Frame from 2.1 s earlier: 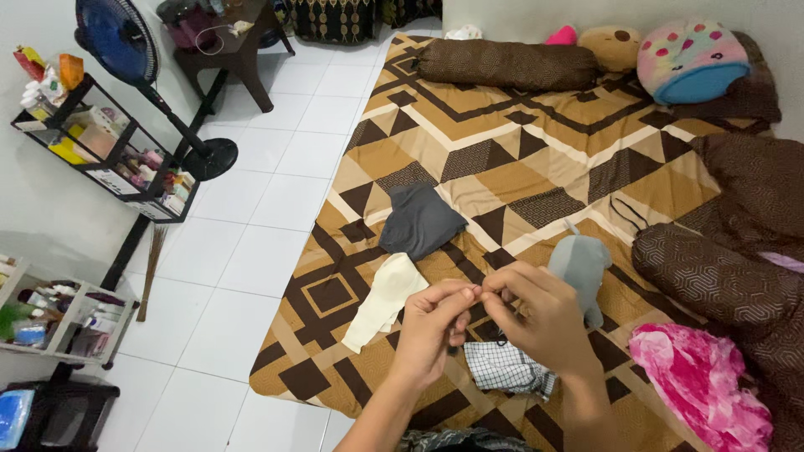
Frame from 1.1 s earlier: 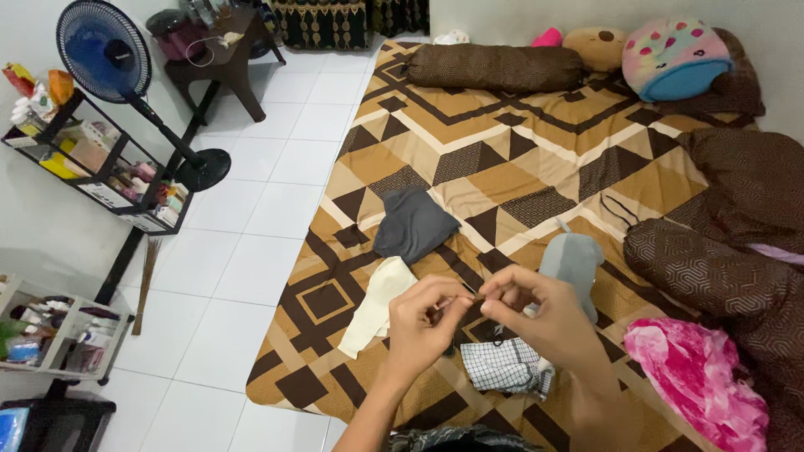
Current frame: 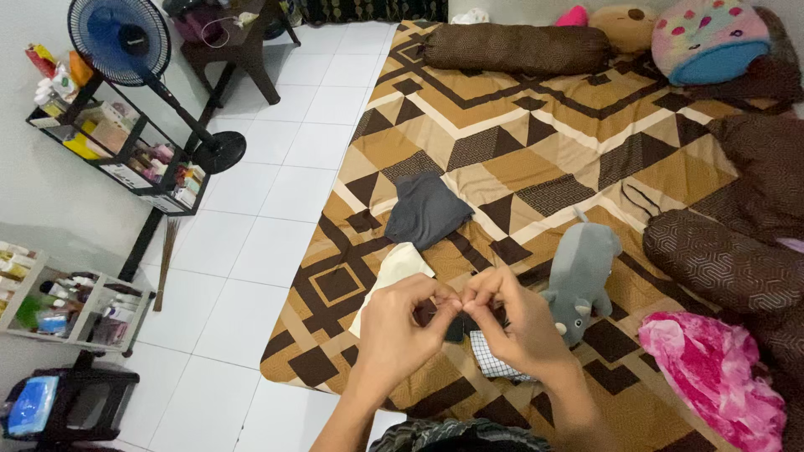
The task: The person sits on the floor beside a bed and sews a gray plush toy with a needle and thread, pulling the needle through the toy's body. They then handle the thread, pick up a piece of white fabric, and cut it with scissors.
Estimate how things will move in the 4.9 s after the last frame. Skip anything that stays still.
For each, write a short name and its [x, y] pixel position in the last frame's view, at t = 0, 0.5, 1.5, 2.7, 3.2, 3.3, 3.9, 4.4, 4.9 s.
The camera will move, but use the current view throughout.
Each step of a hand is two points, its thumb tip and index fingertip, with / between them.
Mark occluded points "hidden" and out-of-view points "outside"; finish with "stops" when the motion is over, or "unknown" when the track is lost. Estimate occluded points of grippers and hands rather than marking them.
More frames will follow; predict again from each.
sewing needle with thread: [461, 301] [464, 297] [469, 297] [475, 299] [479, 292] [480, 291] [473, 297] stops
left hand: [455, 303]/[450, 303] [456, 299]/[454, 296] [455, 298]/[453, 298] [467, 304]/[472, 302] [467, 304]/[472, 294] [466, 304]/[471, 294] [466, 305]/[460, 293] [462, 294]/[461, 291] [467, 296]/[467, 298]
right hand: [468, 305]/[481, 298] [473, 304]/[477, 295] [485, 300]/[487, 296] [478, 304]/[484, 302] [480, 299]/[485, 305] stops

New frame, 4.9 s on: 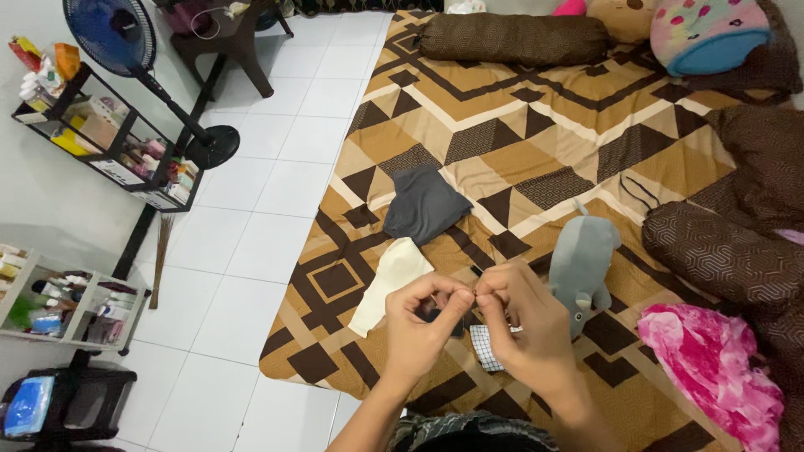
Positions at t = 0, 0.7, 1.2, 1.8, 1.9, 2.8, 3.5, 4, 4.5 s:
sewing needle with thread: [474, 291] [476, 299] [472, 294] [465, 291] [468, 293] [467, 286] [469, 286] [468, 287] [456, 284]
left hand: [469, 292]/[468, 295] [469, 304]/[473, 307] [462, 294]/[458, 294] [455, 291]/[456, 291] [458, 292]/[457, 292] [455, 285]/[451, 283] [459, 288]/[459, 285] [450, 284]/[449, 282] [448, 285]/[447, 284]

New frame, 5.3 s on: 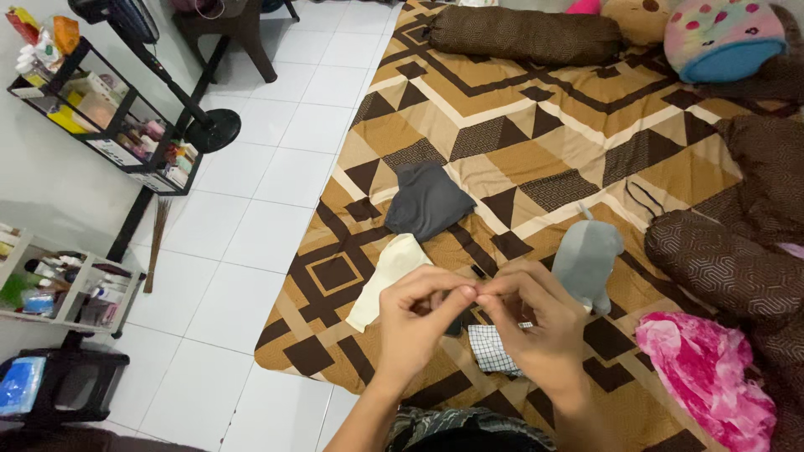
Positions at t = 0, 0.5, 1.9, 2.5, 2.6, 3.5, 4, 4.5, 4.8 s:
left hand: [469, 294]/[470, 284] [467, 295]/[465, 286] [455, 283]/[453, 284] [470, 287]/[470, 291] [473, 288]/[472, 293] [465, 285]/[465, 287] [472, 290]/[473, 295] [475, 295]/[479, 298] [471, 290]/[474, 294]
right hand: [480, 292]/[485, 286] [482, 294]/[486, 292] [481, 296]/[490, 294] [484, 293]/[491, 284] [485, 292]/[493, 282] [485, 291]/[491, 281] [487, 293]/[488, 281] [491, 294]/[494, 291] [499, 289]/[501, 288]

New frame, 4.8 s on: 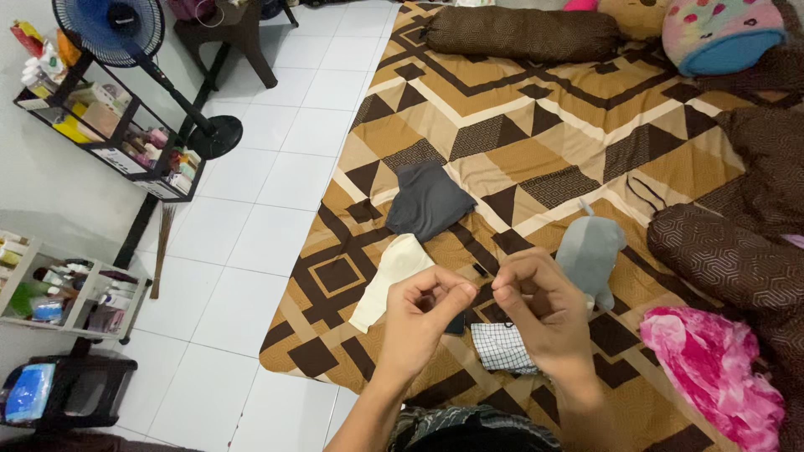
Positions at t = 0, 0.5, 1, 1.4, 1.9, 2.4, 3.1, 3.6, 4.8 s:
left hand: [469, 289]/[472, 293] [470, 290]/[478, 288] [474, 290]/[472, 280] [464, 281]/[460, 280] [473, 283]/[470, 286] [474, 288]/[468, 287] [473, 293]/[470, 290] [473, 294]/[470, 291] [458, 283]/[455, 282]
right hand: [497, 288]/[499, 286] [489, 287]/[493, 286] [488, 289]/[490, 290] [486, 291]/[480, 282] [486, 287]/[492, 280] [489, 287]/[501, 281] [487, 295]/[492, 286] [497, 295]/[500, 292] [493, 294]/[497, 290]

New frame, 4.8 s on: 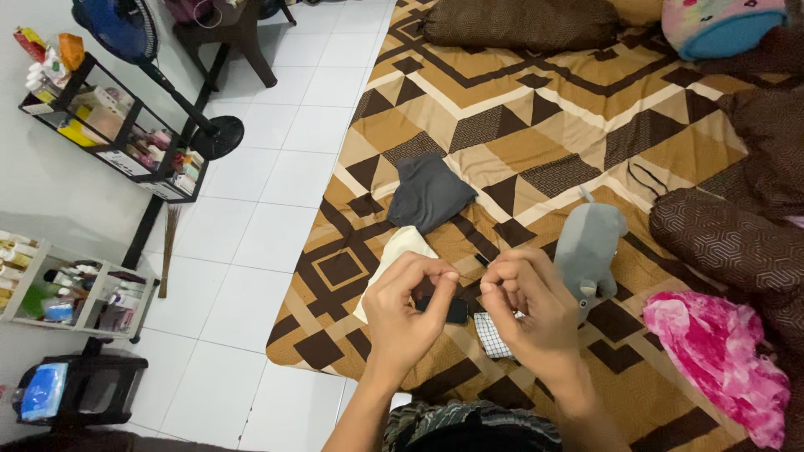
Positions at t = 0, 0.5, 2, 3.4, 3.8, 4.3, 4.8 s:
cream-white fabric garment: [394, 255] [394, 255] [394, 255] [378, 238] [353, 183] [377, 230] [444, 278]
sewing needle with thread: [469, 279] [455, 270] hidden hidden hidden hidden hidden
left hand: [452, 273]/[449, 273] [448, 273]/[446, 269] [367, 280]/[371, 281] [363, 229]/[370, 234] [292, 146]/[345, 156] [294, 222]/[293, 206] [412, 258]/[423, 250]
right hand: [488, 284]/[492, 280] [463, 273]/[449, 265] [566, 234]/[575, 228] [441, 275]/[455, 258] [400, 215]/[434, 175] [442, 192]/[456, 156] [431, 257]/[423, 218]

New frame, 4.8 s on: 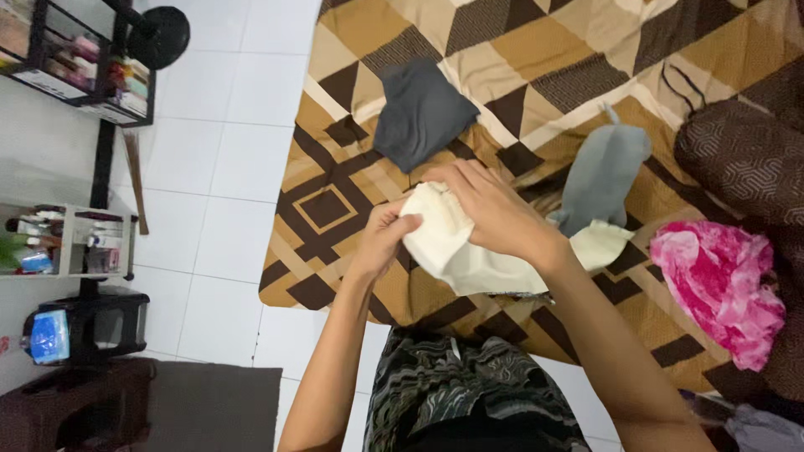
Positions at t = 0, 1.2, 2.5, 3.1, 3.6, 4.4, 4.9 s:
cream-white fabric garment: [459, 249] [447, 223] [476, 376] [470, 347] [501, 357] [495, 378] [490, 348]
black-handled scissors: hidden [515, 228] [595, 291] [537, 298] [637, 265] [578, 339] [588, 345]
left hand: [416, 220]/[430, 206] [436, 221]/[436, 215] [472, 321]/[479, 306] [472, 325]/[474, 305] [466, 340]/[464, 326] [492, 330]/[493, 327] [484, 322]/[486, 319]
right hand: [442, 226]/[429, 177] [502, 240]/[520, 237] [526, 335]/[544, 290] [496, 332]/[508, 277] [554, 301]/[596, 256] [530, 328]/[549, 318] [589, 326]/[570, 314]

